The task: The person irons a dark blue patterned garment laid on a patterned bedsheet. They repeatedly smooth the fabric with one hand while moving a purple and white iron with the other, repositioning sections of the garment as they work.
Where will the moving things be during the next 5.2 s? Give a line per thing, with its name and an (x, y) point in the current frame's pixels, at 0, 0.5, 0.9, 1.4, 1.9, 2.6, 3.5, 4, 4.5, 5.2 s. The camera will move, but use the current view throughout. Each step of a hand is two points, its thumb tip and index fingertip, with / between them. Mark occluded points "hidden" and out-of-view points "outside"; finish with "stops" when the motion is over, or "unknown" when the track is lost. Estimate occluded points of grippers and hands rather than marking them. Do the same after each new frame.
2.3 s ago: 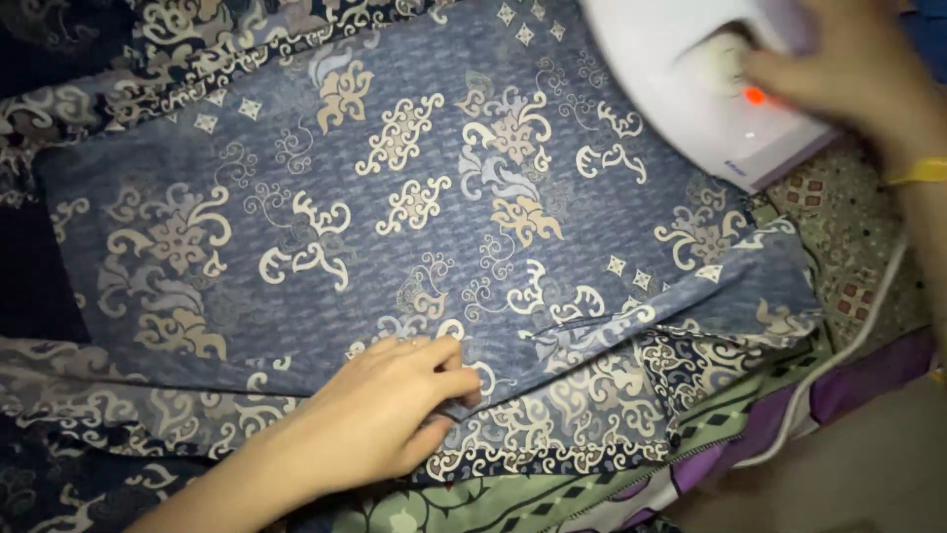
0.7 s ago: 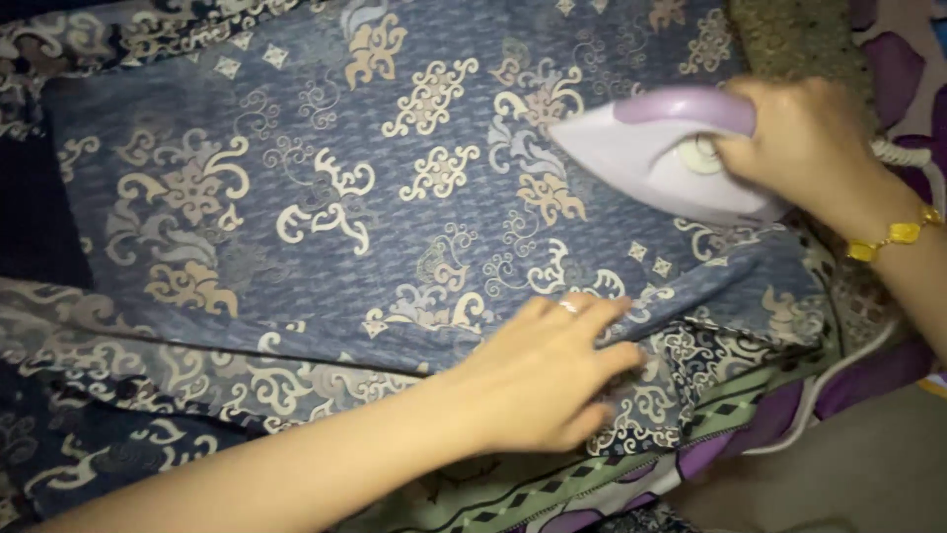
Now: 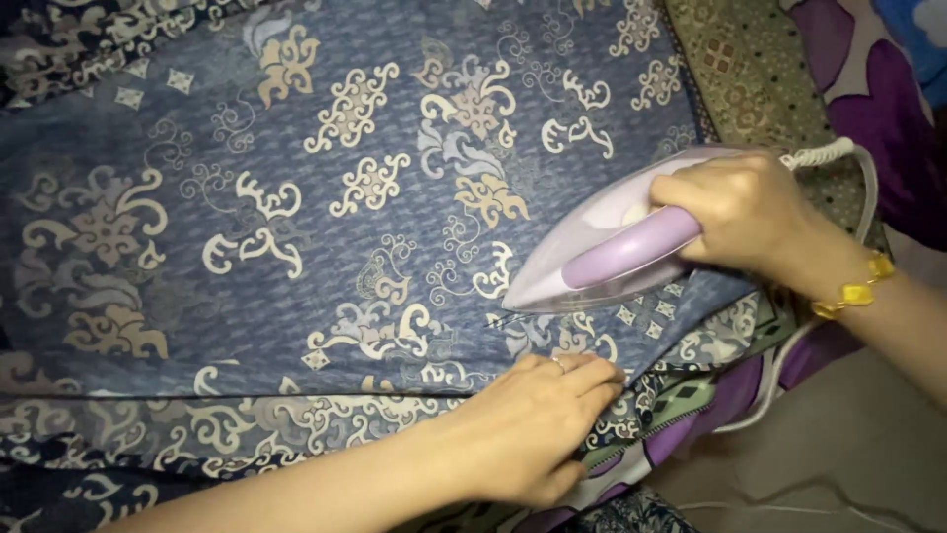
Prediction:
purple and white iron: (633, 234) (600, 239) (579, 262) (475, 293) (373, 277) (204, 273) outside (305, 89) (419, 192) (528, 170)
dark blue patterned shirt: (355, 230) (355, 236) (326, 244) (318, 262) (269, 276) (271, 232) (319, 217) (347, 205) stops
left hand: (580, 470)/(614, 391) (596, 482)/(628, 391) (377, 355)/(369, 353) (289, 461)/(277, 454) outside outside outside outside (115, 146)/(120, 134) (302, 104)/(299, 50)
right hand: (655, 203)/(661, 206) (632, 203)/(628, 199) (606, 238)/(602, 236) (487, 275)/(474, 268) (370, 247)/(352, 232) (163, 235)/(141, 224) outside (278, 64)/(297, 40) (438, 149)/(439, 133) (564, 121)/(570, 123)

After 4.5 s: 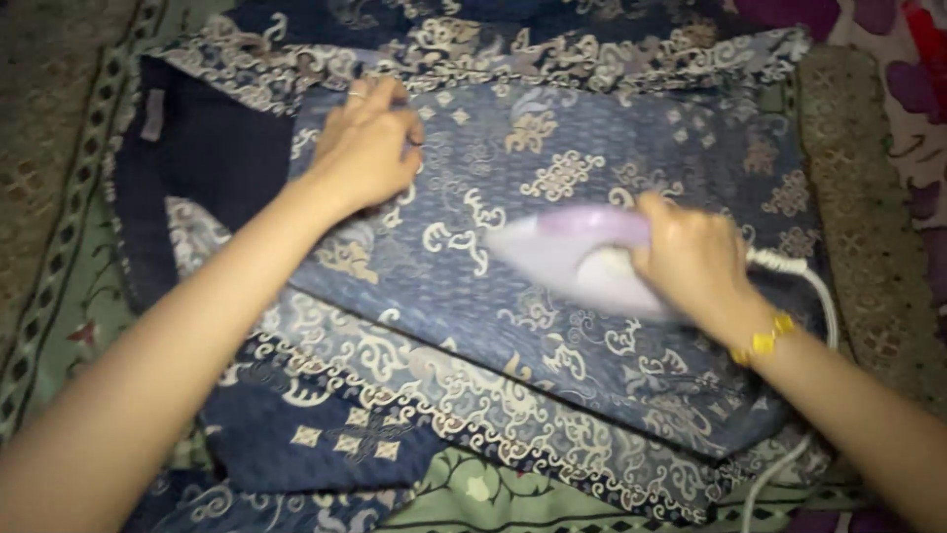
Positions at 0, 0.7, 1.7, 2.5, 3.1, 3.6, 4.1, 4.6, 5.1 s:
purple and white iron: (595, 261) (737, 255) (867, 190) (827, 171) outside outside outside (869, 179) (869, 179)
dark blue patterned shirt: (488, 259) (488, 259) (488, 259) (488, 259) (488, 259) (488, 259) (488, 259) (480, 228) (468, 221)
left hand: (413, 152)/(416, 144) (551, 163)/(560, 122) (596, 188)/(619, 146) (588, 195)/(621, 149) (584, 192)/(617, 147) (574, 211)/(591, 180) (506, 210)/(511, 199) (187, 150)/(143, 122) (201, 160)/(146, 141)
right hand: (648, 234)/(655, 222) (766, 246)/(770, 250) (890, 205)/(903, 194) (847, 174)/(863, 160) outside outside outside (830, 280)/(828, 271) (767, 229)/(783, 226)

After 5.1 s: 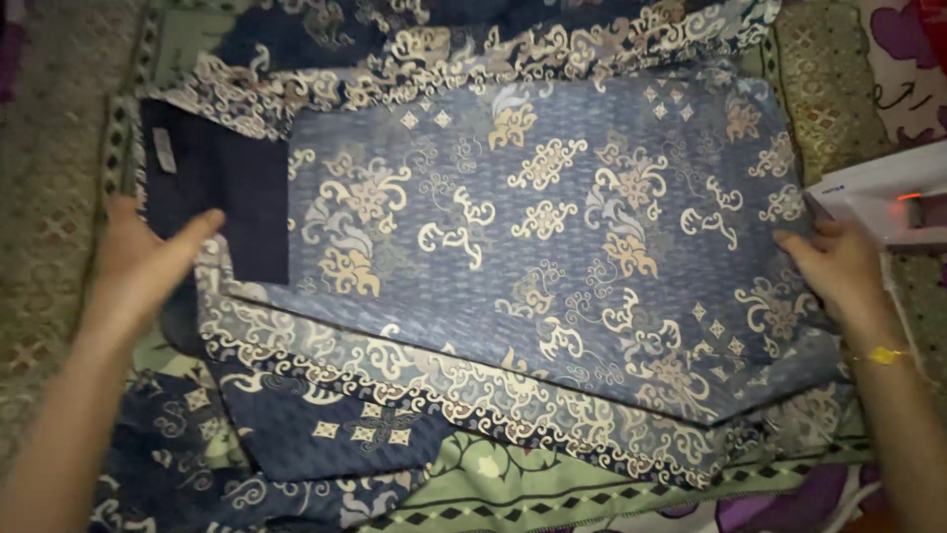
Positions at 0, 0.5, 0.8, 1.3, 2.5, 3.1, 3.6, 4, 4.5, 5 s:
purple and white iron: (891, 197) (891, 197) (891, 197) (891, 197) (891, 197) outside outside outside (810, 196) (795, 222)
dark blue patterned shirt: (473, 244) (464, 267) (461, 274) (470, 267) hidden (515, 242) (530, 242) (537, 239) (536, 235) (520, 252)
left hand: (212, 215)/(160, 201) (171, 327)/(137, 293) (172, 310)/(104, 262) (308, 227)/(279, 153) unknown
right hand: (777, 234)/(793, 229) (800, 315)/(831, 311) (782, 304)/(825, 308) (730, 210)/(752, 178) (917, 260)/outside outside outside outside (812, 196)/(791, 194) (794, 240)/(789, 224)

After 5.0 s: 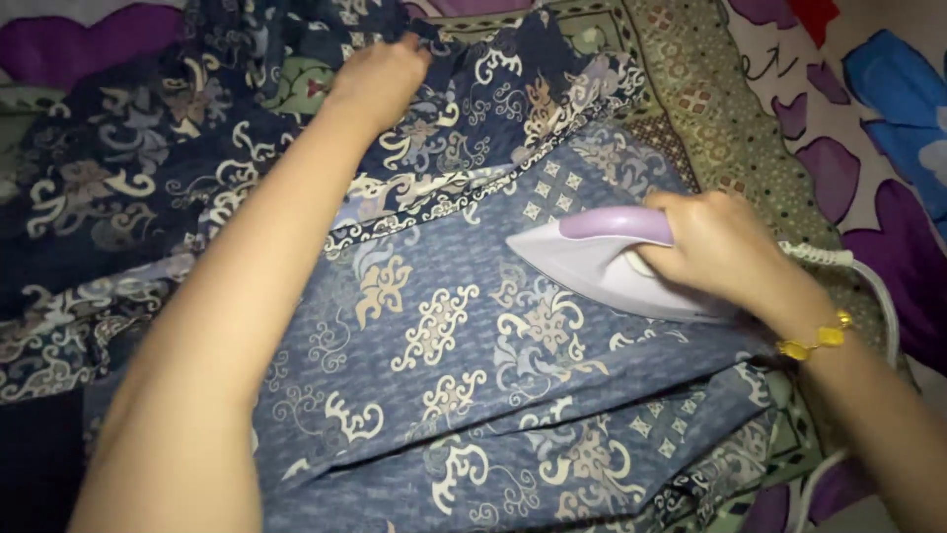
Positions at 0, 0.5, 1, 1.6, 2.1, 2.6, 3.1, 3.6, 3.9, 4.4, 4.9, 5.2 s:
purple and white iron: (621, 264) (599, 283) (648, 255) (672, 194) (668, 263) (696, 215) (764, 302) (827, 327) outside (864, 327) (843, 263) (740, 232)
dark blue patterned shirt: (392, 303) (403, 301) (403, 295) (410, 279) (420, 269) (413, 280) (425, 282) (430, 291) (437, 289) stops
left hand: (389, 65)/(414, 49) (480, 106)/(494, 87) (498, 51)/(502, 59) (525, 43)/(533, 43) (558, 37)/(572, 35) (556, 56)/(588, 36) (678, 179)/(712, 166) (731, 199)/(736, 197) (726, 190)/(735, 200) (703, 191)/(730, 194) (621, 85)/(666, 64) (595, 74)/(644, 40)
right hand: (649, 240)/(643, 221) (633, 259)/(614, 250) (679, 237)/(665, 228) (689, 193)/(694, 174) (665, 279)/(659, 253) (683, 202)/(715, 189) (755, 317)/(758, 283) (817, 347)/(813, 284) (935, 317)/outside (839, 333)/(863, 281) (808, 257)/(825, 231) (722, 218)/(760, 186)

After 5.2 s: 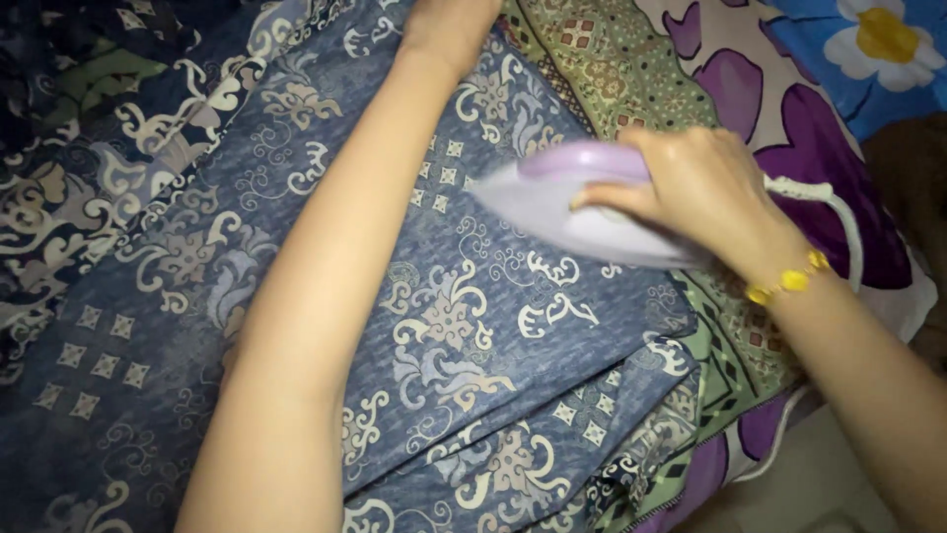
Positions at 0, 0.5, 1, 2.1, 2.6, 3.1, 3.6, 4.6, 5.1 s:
purple and white iron: (589, 204) (555, 230) (555, 128) (614, 255) (655, 261) (672, 257) (718, 286) (608, 173) (565, 108)
dark blue patterned shirt: (326, 296) (295, 302) (295, 302) (295, 302) (326, 299) (326, 300) (325, 297) (307, 303) (287, 287)
left hand: (454, 50)/(498, 8) (341, 107)/(355, 68) (293, 150)/(308, 94) (448, 58)/(433, 65) (571, 139)/(577, 134) (572, 127)/(578, 136) (573, 120)/(580, 123) (477, 48)/(491, 48) unknown
right hand: (588, 187)/(622, 148) (554, 222)/(566, 173) (536, 96)/(580, 98) (616, 250)/(614, 220) (648, 251)/(679, 225) (655, 238)/(703, 212) (711, 286)/(721, 235) (582, 139)/(647, 122) (540, 72)/(608, 58)

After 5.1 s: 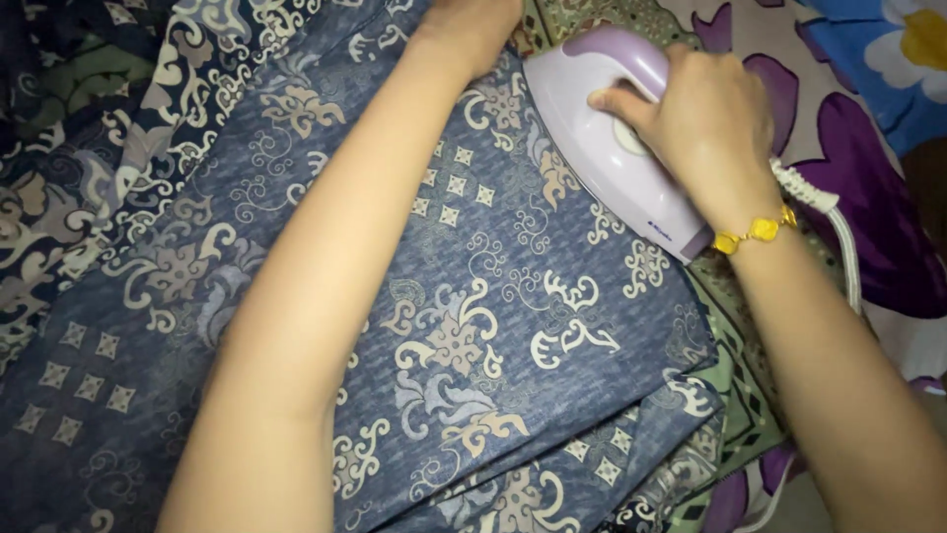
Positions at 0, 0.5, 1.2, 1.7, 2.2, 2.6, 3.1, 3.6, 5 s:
purple and white iron: (614, 136) (608, 175) (539, 50) (542, 255) (477, 69) (423, 251) (366, 113) (463, 101) (213, 192)
dark blue patterned shirt: (306, 310) (284, 292) (284, 292) (284, 292) (247, 312) (201, 323) (185, 320) (213, 313) (145, 368)
right hand: (591, 97)/(666, 85) (587, 144)/(619, 137) (513, 4)/(575, 4) (548, 246)/(556, 200) (444, 27)/(510, 10) (430, 255)/(429, 202) (325, 91)/(373, 60) (436, 59)/(492, 55) (197, 189)/(234, 125)

